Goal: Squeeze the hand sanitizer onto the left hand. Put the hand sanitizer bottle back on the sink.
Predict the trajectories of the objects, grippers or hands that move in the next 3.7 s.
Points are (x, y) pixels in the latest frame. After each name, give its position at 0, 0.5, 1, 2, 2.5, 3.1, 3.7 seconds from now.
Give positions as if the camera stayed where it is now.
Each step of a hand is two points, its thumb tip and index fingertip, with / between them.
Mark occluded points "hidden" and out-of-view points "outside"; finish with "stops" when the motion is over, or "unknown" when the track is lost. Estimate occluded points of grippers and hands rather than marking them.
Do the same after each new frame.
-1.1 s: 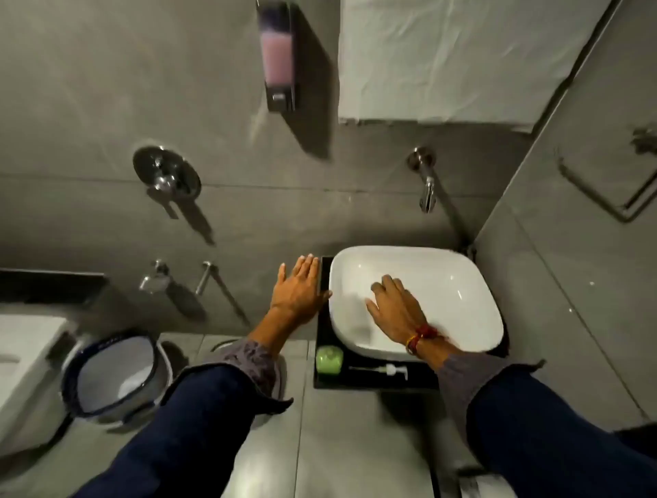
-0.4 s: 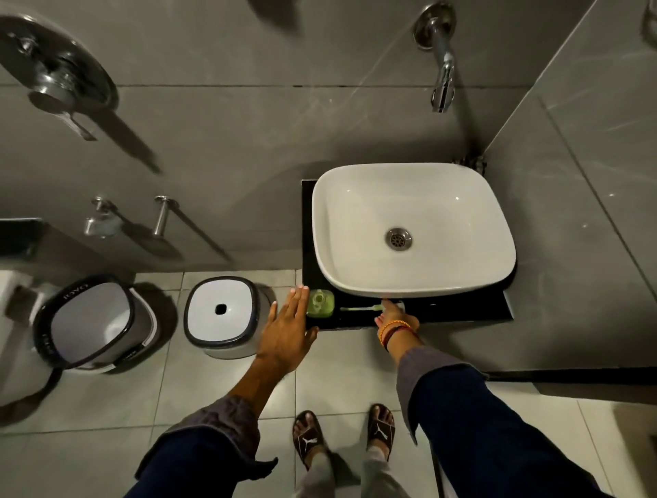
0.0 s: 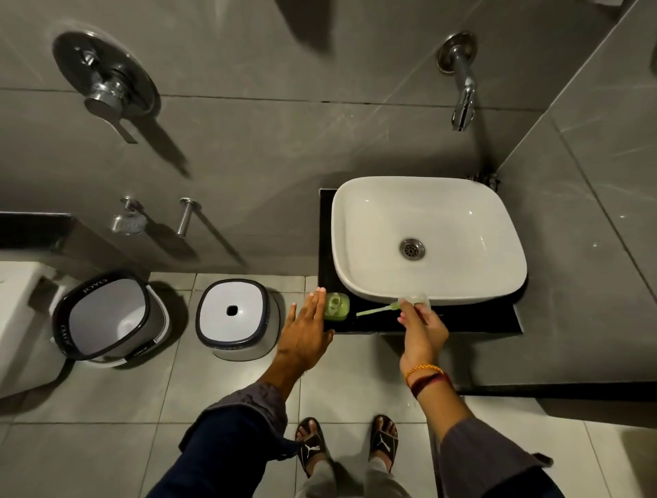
white pump cap with dip tube: (400, 305) (343, 292) (333, 299) (333, 296) stops
right hand: (402, 303)/(406, 305) (339, 299)/(348, 286) (326, 299)/(337, 290) (325, 296)/(341, 299) (326, 303)/(339, 292) (341, 317)/(347, 297) (338, 319)/(342, 305)

